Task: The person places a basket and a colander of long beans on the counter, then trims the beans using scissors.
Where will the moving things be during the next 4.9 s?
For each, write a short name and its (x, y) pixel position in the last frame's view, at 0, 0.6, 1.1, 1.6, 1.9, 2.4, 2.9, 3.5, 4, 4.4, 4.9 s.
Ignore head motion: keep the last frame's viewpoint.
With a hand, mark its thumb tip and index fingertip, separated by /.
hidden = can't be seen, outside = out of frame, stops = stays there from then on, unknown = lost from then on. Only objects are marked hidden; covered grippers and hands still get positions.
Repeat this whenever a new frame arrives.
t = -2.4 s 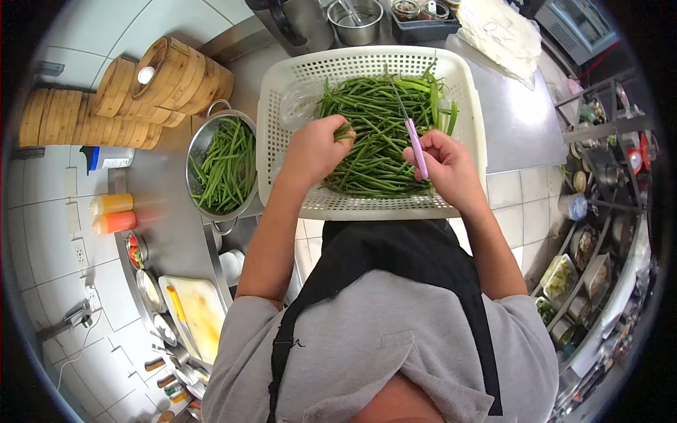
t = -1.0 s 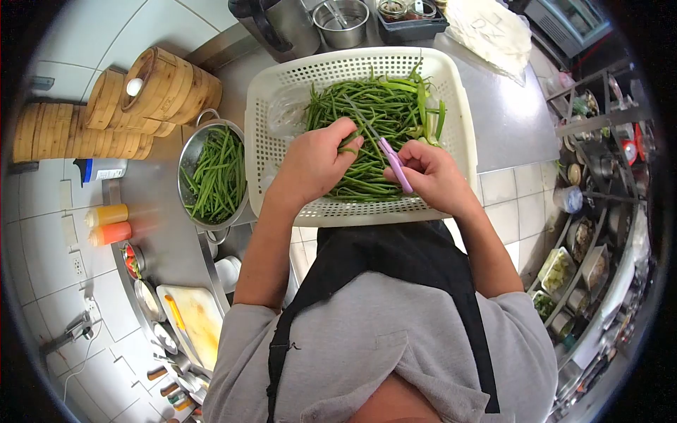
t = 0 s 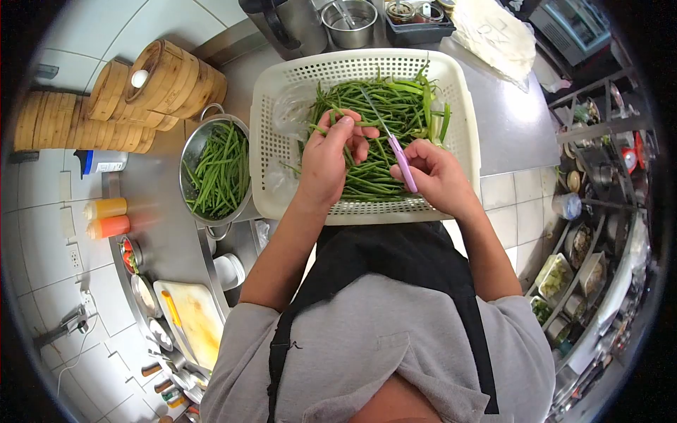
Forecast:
pink-handled scissors: (392, 140) (401, 125) (386, 156) (381, 160) (382, 156) (380, 158) (384, 157) (389, 146) (399, 139) (383, 152) (384, 149)
handful of green beans: (341, 131) (350, 145) (311, 139) (335, 153) (332, 153) (333, 155) (300, 131) (323, 139) (342, 160) (332, 127) (344, 147)
left hand: (347, 116)/(354, 115) (357, 148)/(351, 140) (332, 137)/(326, 140) (350, 156)/(343, 147) (347, 157)/(340, 147) (348, 158)/(341, 148) (302, 114)/(311, 110) (327, 124)/(337, 124) (346, 156)/(336, 153) (342, 129)/(335, 127) (354, 150)/(349, 138)
right hand: (392, 168)/(405, 169) (396, 153)/(409, 158) (385, 179)/(394, 178) (381, 183)/(391, 184) (381, 180)/(390, 180) (379, 181)/(390, 180) (381, 183)/(388, 174) (388, 175)/(394, 172) (396, 165)/(400, 166) (383, 175)/(392, 175) (386, 175)/(397, 175)

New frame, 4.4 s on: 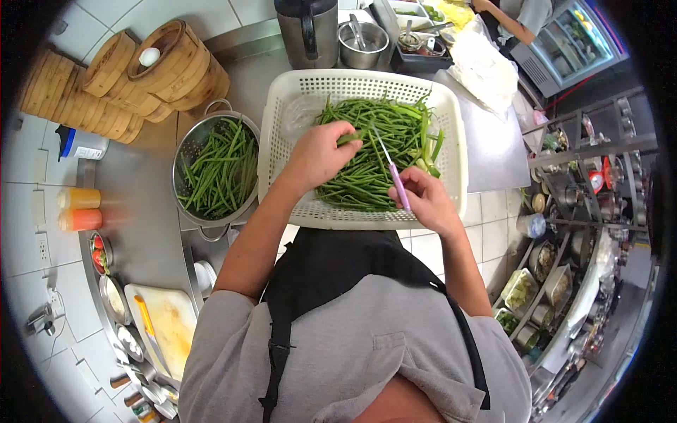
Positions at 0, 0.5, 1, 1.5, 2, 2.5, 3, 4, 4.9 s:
pink-handled scissors: (391, 166) (391, 164) (398, 162) (404, 158) (404, 155) (402, 159) (395, 159) (403, 157) (405, 156)
handful of green beans: (347, 139) (358, 157) (328, 127) (343, 134) (323, 108) (345, 122) (364, 152) (343, 129) (338, 133)
left hand: (358, 142)/(348, 139) (369, 161)/(362, 151) (334, 116)/(337, 110) (354, 134)/(359, 130) (344, 104)/(328, 127) (357, 129)/(347, 123) (373, 157)/(365, 144) (358, 116)/(356, 121) (350, 119)/(351, 131)
right hand: (391, 186)/(397, 187) (392, 187)/(400, 188) (394, 185)/(401, 184) (397, 182)/(404, 181) stops

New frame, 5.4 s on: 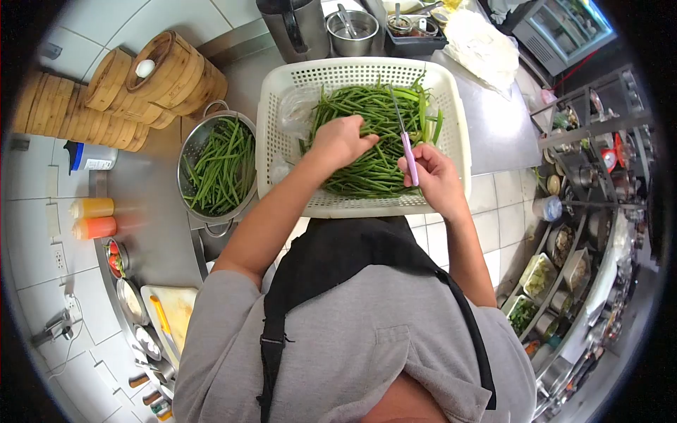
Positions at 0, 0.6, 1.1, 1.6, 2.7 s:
handful of green beans: (337, 114) (347, 106) (362, 130) (331, 99) (261, 103)
left hand: (375, 135)/(357, 131) (365, 101)/(362, 112) (382, 138)/(371, 138) (340, 83)/(347, 91) (266, 77)/(275, 93)

